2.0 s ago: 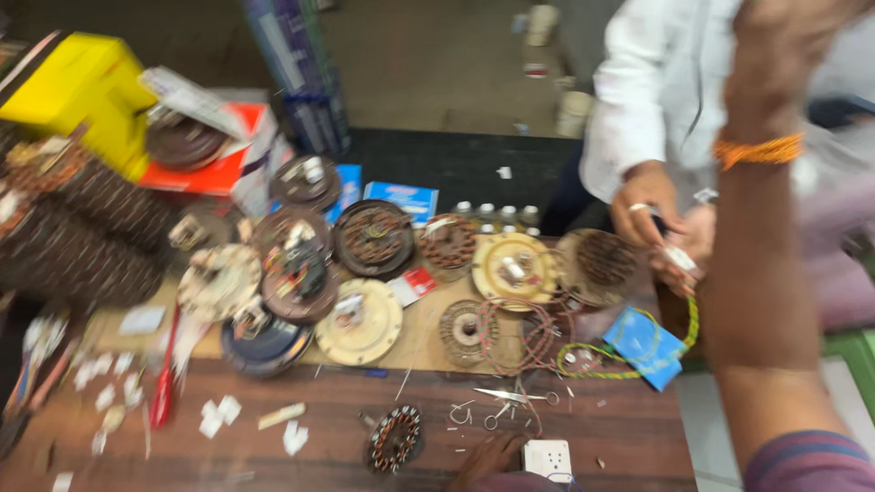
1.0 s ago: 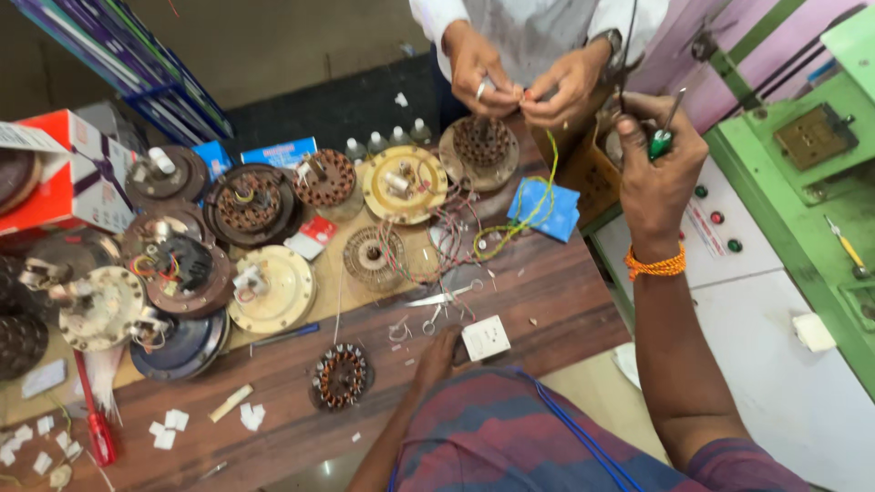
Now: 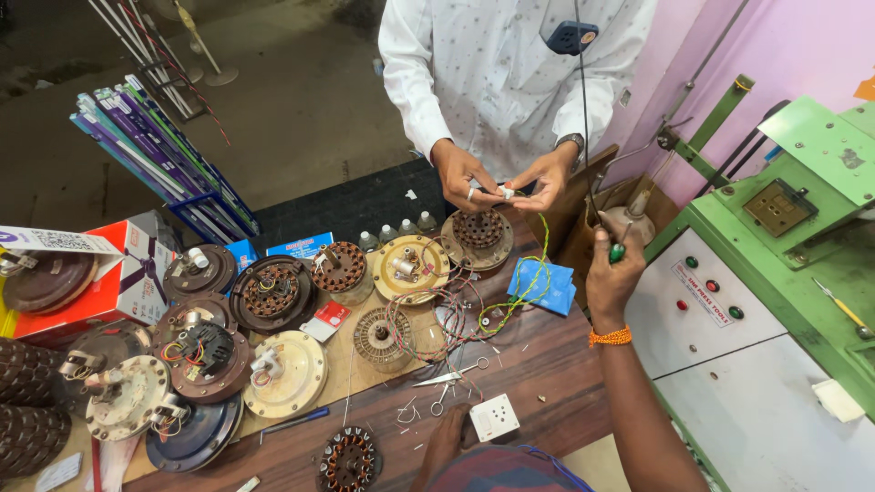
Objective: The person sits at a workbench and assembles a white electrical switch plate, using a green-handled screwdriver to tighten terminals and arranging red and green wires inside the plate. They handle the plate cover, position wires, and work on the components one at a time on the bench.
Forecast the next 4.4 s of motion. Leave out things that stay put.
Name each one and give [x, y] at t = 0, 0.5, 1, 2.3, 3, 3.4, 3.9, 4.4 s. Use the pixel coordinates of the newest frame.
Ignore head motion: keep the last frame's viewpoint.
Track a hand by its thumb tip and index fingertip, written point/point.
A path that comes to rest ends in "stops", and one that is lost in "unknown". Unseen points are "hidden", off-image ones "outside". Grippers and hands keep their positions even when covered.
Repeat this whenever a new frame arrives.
green-handled screwdriver: [618, 250] [679, 258] [706, 266] [518, 401] [531, 427] [524, 446] [521, 460] hidden
black cable: [588, 171] [651, 190] [691, 170] hidden hidden hidden hidden hidden
right hand: [602, 229]/[604, 219] [671, 234]/[665, 241] [699, 230]/[704, 241] [513, 406]/[510, 389] [530, 424]/[531, 404] [517, 451]/[523, 436] [523, 466]/[520, 454] [487, 429]/[508, 422]

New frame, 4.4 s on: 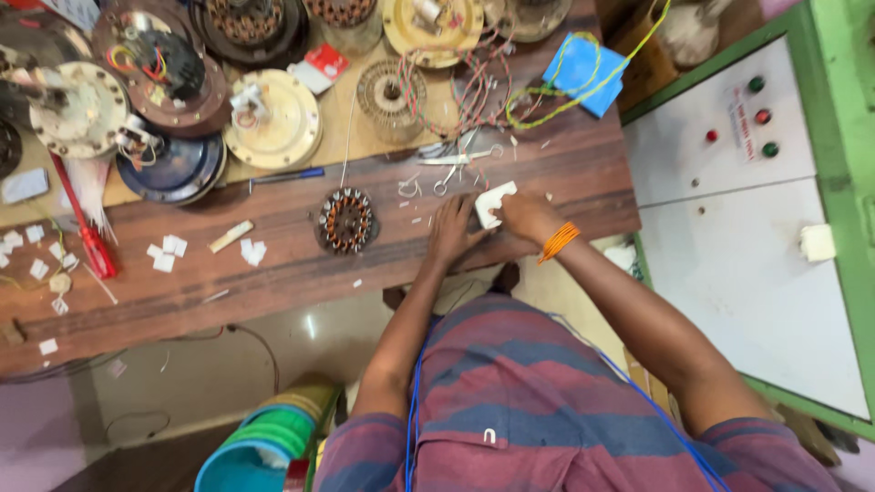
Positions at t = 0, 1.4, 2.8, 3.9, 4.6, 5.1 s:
right hand: [487, 211]/[507, 209] [480, 212]/[481, 207] [494, 217]/[513, 215] [492, 226]/[511, 221] [502, 212]/[505, 201] [491, 205]/[490, 194]

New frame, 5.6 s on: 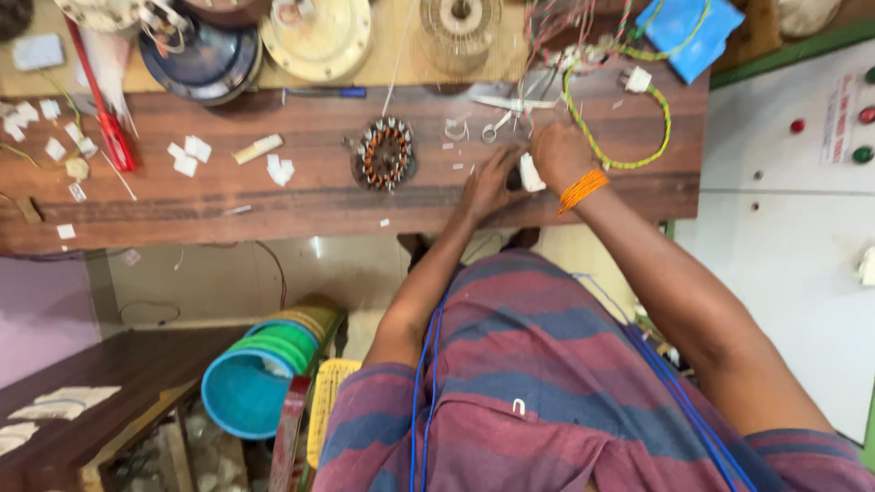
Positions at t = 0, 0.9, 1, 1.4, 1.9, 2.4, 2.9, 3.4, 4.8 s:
green-handled screwdriver: [550, 154] [566, 150] [569, 150] [582, 149] [556, 163] [560, 163] [543, 150] hidden hidden
white switch plate: [532, 171] [544, 162] [551, 161] [547, 163] [542, 165] [544, 163] [536, 166] [539, 170] [531, 169]
right hand: [537, 135]/[544, 136] [560, 149]/[561, 141] [560, 125]/[569, 126] [571, 155]/[574, 137] [551, 167]/[557, 156] [551, 163]/[560, 156] [537, 151]/[555, 148] [546, 146]/[559, 146] [528, 152]/[547, 145]

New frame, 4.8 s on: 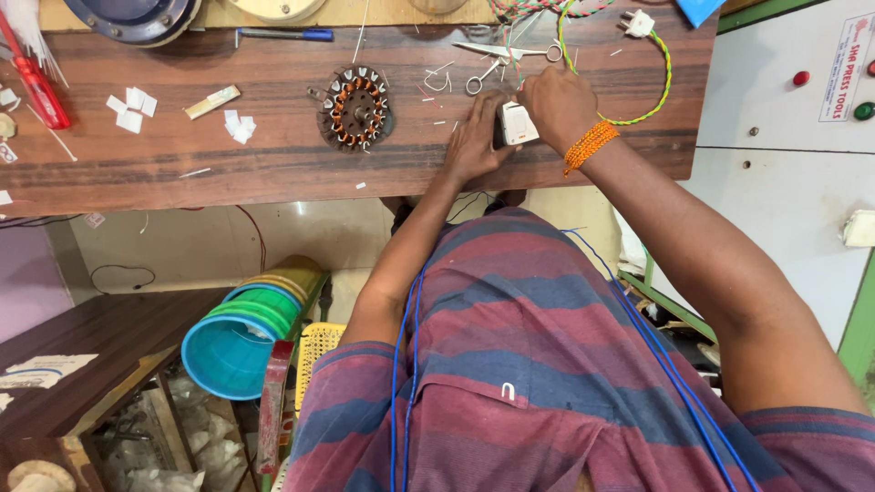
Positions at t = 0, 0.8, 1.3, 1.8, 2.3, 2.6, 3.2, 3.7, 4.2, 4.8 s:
green-handled screwdriver: hidden [592, 125] [567, 100] [569, 102] [572, 103] [588, 119] [605, 165] [590, 165] [584, 167] [574, 156]
white switch plate: [520, 122] [532, 123] [533, 125] [534, 123] [537, 124] [539, 118] [541, 125] [547, 130] stops
left hand: [518, 149]/[504, 95] [519, 153]/[503, 101] [520, 154]/[503, 100] [520, 154]/[505, 100] [522, 154]/[510, 97] [527, 146]/[515, 89] [533, 146]/[537, 92] [535, 152]/[542, 100] [536, 152]/[545, 104] [536, 160]/[543, 109]
right hand: [517, 102]/[538, 94] [582, 121]/[591, 113] [571, 85]/[588, 81] [571, 92]/[592, 80] [589, 86]/[592, 82] [595, 127]/[596, 113] [595, 163]/[601, 173] [585, 160]/[596, 146] [581, 168]/[583, 163] [568, 148]/[572, 137]

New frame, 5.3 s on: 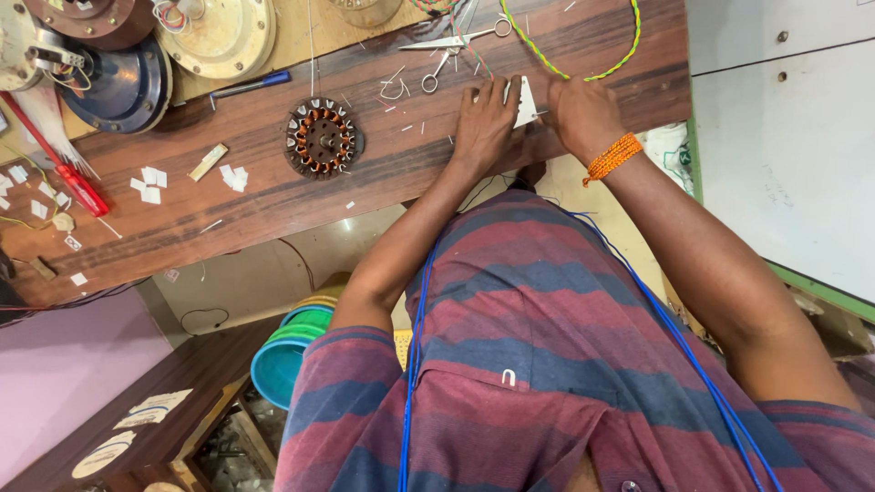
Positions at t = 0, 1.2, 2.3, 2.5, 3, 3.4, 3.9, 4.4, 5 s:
green-handled screwdriver: [543, 113] [552, 120] [545, 100] [556, 98] [596, 97] stops
white switch plate: [524, 102] [472, 64] [440, 86] [445, 87] [489, 64] [494, 50] stops
left hand: [520, 127]/[515, 76] [482, 79]/[463, 44] [408, 68]/[433, 66] [416, 69]/[439, 70] [470, 70]/[475, 55] [409, 39]/[409, 25] [413, 36]/[418, 23] [406, 60]/[396, 51] [400, 28]/[398, 19]
right hand: [546, 111]/[559, 100] [565, 115]/[560, 124] [542, 103]/[543, 94] [555, 103]/[551, 96] [593, 102]/[588, 97] [604, 94]/[588, 95] [602, 97]/[588, 96] stops

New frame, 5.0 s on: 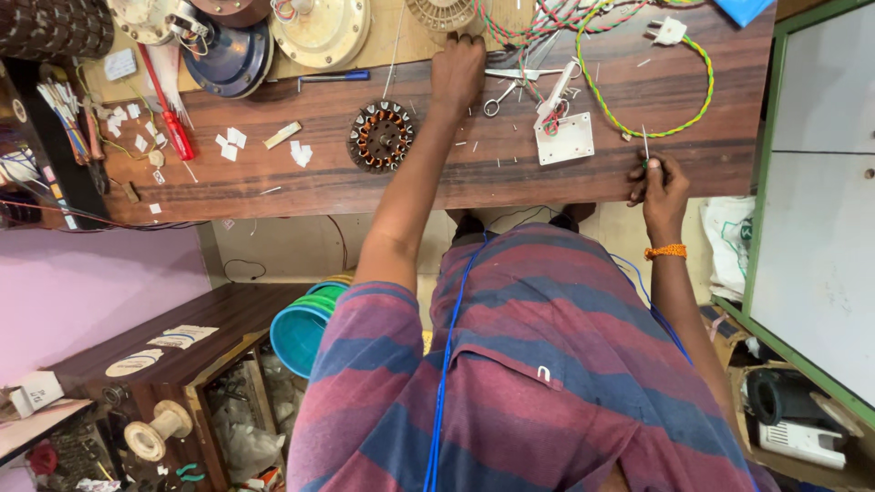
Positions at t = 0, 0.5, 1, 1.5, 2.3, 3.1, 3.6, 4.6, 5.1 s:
green-handled screwdriver: [648, 159] [649, 157] [649, 156] [647, 155] [623, 153] [627, 149] [627, 149] [627, 149] [625, 130]
white switch plate: [556, 93] [556, 93] [556, 93] [556, 93] [561, 90] [537, 70] [556, 95] [510, 116] [518, 111]
white switch box back cover: [565, 139] [565, 139] [565, 139] [565, 139] [565, 139] [574, 101] [599, 126] [571, 139] [571, 139]
steel scissors: [525, 75] [525, 75] [519, 66] [516, 59] stops
left hand: [476, 52]/[477, 44] [474, 131]/[472, 116] [474, 98]/[479, 85] [533, 149]/[527, 117] [538, 126]/[531, 92] [524, 88]/[532, 77] [532, 113]/[546, 103] [488, 127]/[468, 118] [521, 122]/[516, 110]
right hand: [652, 157]/[639, 153] [653, 158]/[642, 154] [654, 152]/[641, 150] [653, 153]/[641, 150] [621, 161]/[631, 138] [645, 158]/[640, 155] [622, 128]/[627, 100] [626, 157]/[645, 136] [624, 137]/[637, 118]

